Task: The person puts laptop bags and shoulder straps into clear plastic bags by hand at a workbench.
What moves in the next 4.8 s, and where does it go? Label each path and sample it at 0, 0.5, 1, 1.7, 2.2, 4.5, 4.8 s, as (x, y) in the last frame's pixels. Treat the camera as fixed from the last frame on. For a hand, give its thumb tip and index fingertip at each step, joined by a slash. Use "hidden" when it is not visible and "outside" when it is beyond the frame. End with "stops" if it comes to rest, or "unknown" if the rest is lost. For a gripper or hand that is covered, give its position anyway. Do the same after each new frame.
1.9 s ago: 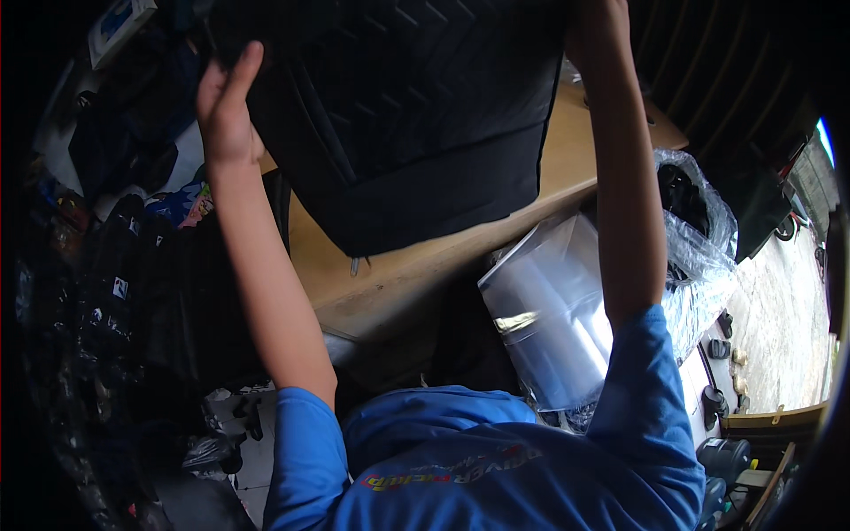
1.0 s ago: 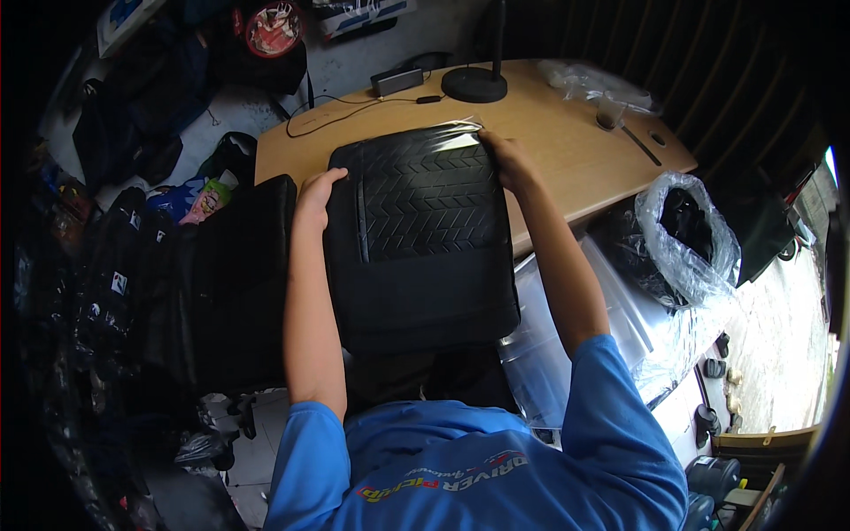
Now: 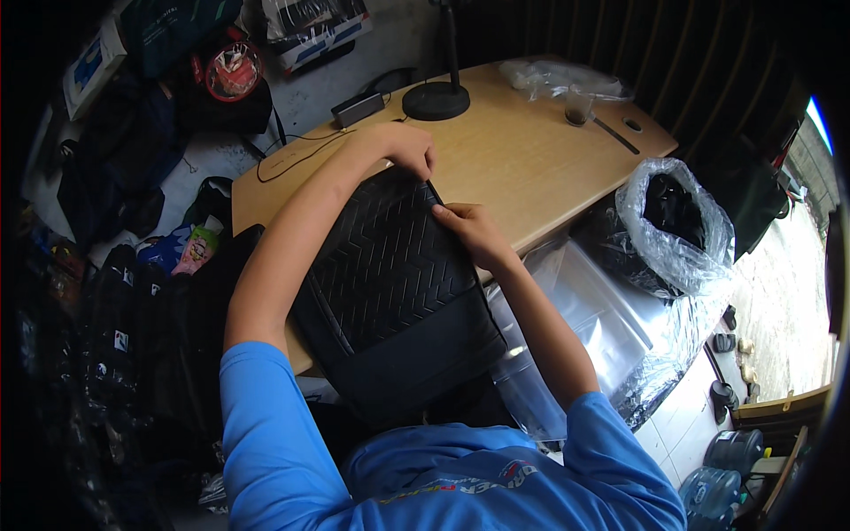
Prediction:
black chevron-quilted laptop bag: (392, 292) (399, 297) (410, 265) (428, 286) (439, 278) (543, 154) (381, 91)
clear plastic bag: (392, 179) (404, 196) (376, 166) (384, 205) (376, 210) (496, 52) (359, 55)
left hand: (418, 173)/(423, 170) (421, 179)/(429, 163) (320, 222)/(330, 222) (332, 226)/(344, 230) (344, 237)/(360, 238) (393, 42)/(407, 45) (259, 55)/(266, 60)
right hand: (433, 200)/(425, 214) (426, 193)/(422, 203) (467, 168)/(464, 177) (501, 345)/(475, 340) (515, 325)/(500, 318) (638, 246)/(615, 239) (455, 91)/(445, 88)

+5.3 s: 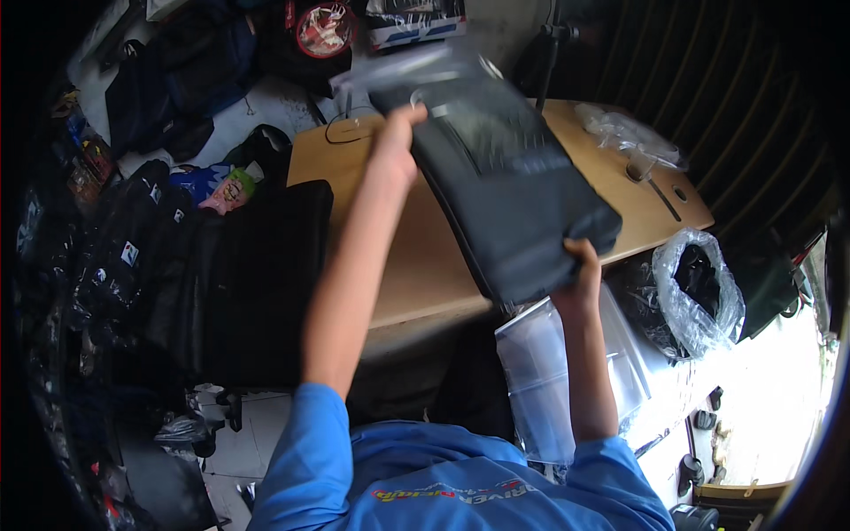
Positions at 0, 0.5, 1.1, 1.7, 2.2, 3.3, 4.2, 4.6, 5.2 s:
black chevron-quilted laptop bag: (505, 179) (528, 278) (546, 288) (535, 284) (526, 268) (499, 263) (501, 256) (505, 277) (495, 275)
clear plastic bag: (445, 100) (434, 170) (458, 173) (453, 176) (471, 179) (447, 190) (439, 207) (459, 210) (448, 215)
left hand: (417, 100)/(423, 103) (455, 223)/(460, 226) (506, 172)/(508, 160) (559, 183)/(541, 187) (421, 164)/(408, 151) (424, 225)/(440, 229) (448, 247)/(473, 246) (463, 267)/(471, 273) (452, 284)/(464, 286)
right hand: (569, 237)/(552, 221) (597, 327)/(587, 316) (604, 332)/(600, 315) (603, 312)/(596, 297) (596, 302)/(578, 292) (567, 298)/(552, 290) (576, 268)/(568, 262) (572, 312)/(564, 304) (555, 315)/(548, 307)

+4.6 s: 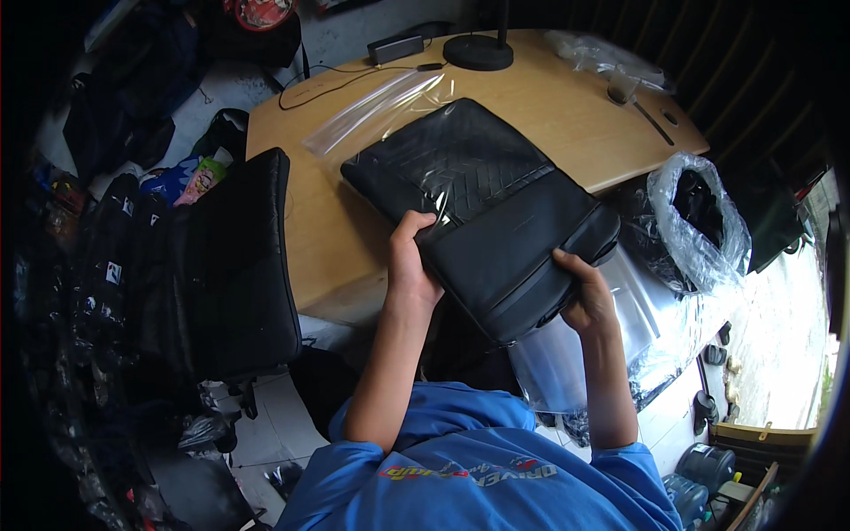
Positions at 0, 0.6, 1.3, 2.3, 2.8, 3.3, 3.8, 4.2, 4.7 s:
black chevron-quilted laptop bag: (482, 215) (471, 215) (469, 213) (471, 207) (463, 200) (457, 198) (456, 204) (479, 208) (492, 192)
clear plastic bag: (418, 149) (408, 157) (423, 151) (431, 147) (424, 142) (428, 148) (430, 166) (457, 180) (476, 175)
left hand: (431, 210)/(442, 215) (423, 230)/(437, 231) (410, 236)/(391, 219) (377, 215)/(373, 199) (387, 198)/(386, 187) (394, 215)/(394, 201) (362, 192)/(387, 192) (422, 202)/(428, 197) (464, 209)/(463, 195)
right hand: (563, 247)/(553, 239) (545, 251)/(536, 243) (536, 250)/(529, 245) (520, 255)/(517, 243) (511, 245)/(505, 237) (502, 235)/(509, 219) (507, 243)/(506, 229) (538, 247)/(534, 235) (564, 227)/(551, 220)

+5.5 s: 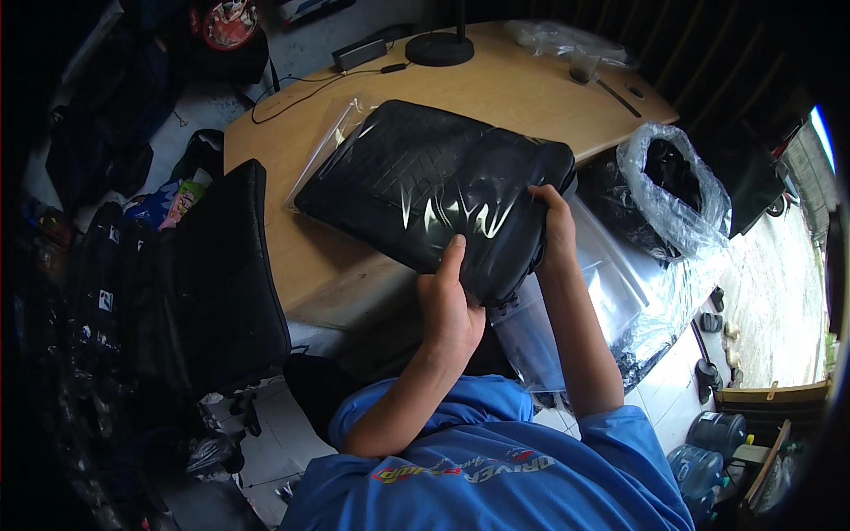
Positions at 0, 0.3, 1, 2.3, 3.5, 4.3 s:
black chevron-quilted laptop bag: (442, 190) (429, 192) (429, 192) (330, 89) (298, 28) (328, 30)
clear plastic bag: (422, 183) (420, 189) (429, 191) (340, 101) (293, 12) (320, 7)
left hand: (457, 233)/(462, 221) (457, 237)/(465, 225) (469, 250)/(481, 243) (260, 195)/(209, 168) unknown
right hand: (534, 183)/(517, 185) (521, 176)/(518, 177) (514, 168)/(507, 175) outside/(475, 2) unknown

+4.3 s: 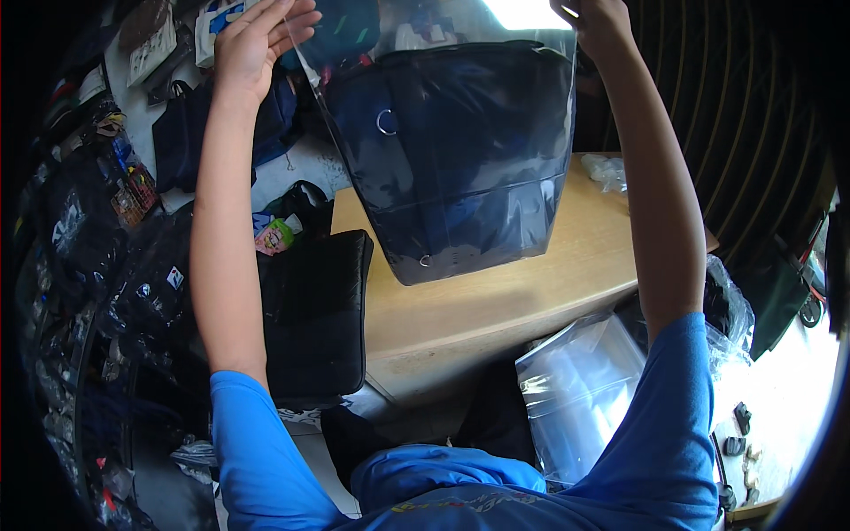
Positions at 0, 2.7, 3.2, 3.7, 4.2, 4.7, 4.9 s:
black chevron-quilted laptop bag: (456, 157) outside outside outside stops
clear plastic bag: (452, 135) outside outside (278, 530) stops
black chevron-quilted laptop bag: (312, 319) (312, 319) (312, 319) (312, 319) (312, 319) (319, 321) (336, 317)
left hand: outside outside outside (314, 489)/(310, 481) (332, 412)/(321, 387) (348, 394)/(347, 356) (386, 386)/(389, 354)

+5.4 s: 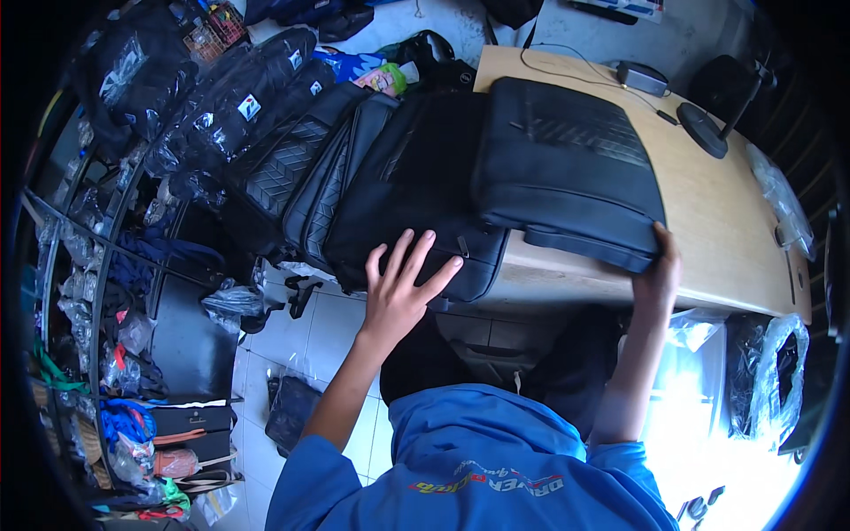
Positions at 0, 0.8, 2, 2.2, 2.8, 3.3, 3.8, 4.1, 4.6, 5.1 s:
black chevron-quilted laptop bag: (571, 166) (618, 182) (620, 180) (619, 182) (616, 265) stops
black chevron-quilted laptop bag: (416, 192) (416, 192) (416, 192) (416, 192) (435, 185) (458, 168) (470, 151) (613, 142) (620, 177) (613, 168)
left hand: (425, 280)/(453, 254) (409, 280)/(443, 235) (407, 283)/(429, 235) (413, 283)/(431, 235) (354, 279)/(338, 241) (386, 246)/(372, 231) (395, 241)/(379, 228) (386, 246)/(376, 231) stops
right hand: (659, 224)/(651, 220) (695, 229)/(699, 224) (577, 258)/(597, 218) (570, 254)/(592, 214) (486, 210)/(521, 208) (506, 161)/(522, 144) (551, 125)/(554, 107) (711, 175)/(703, 159) (691, 209)/(690, 200) (672, 196)/(681, 190)

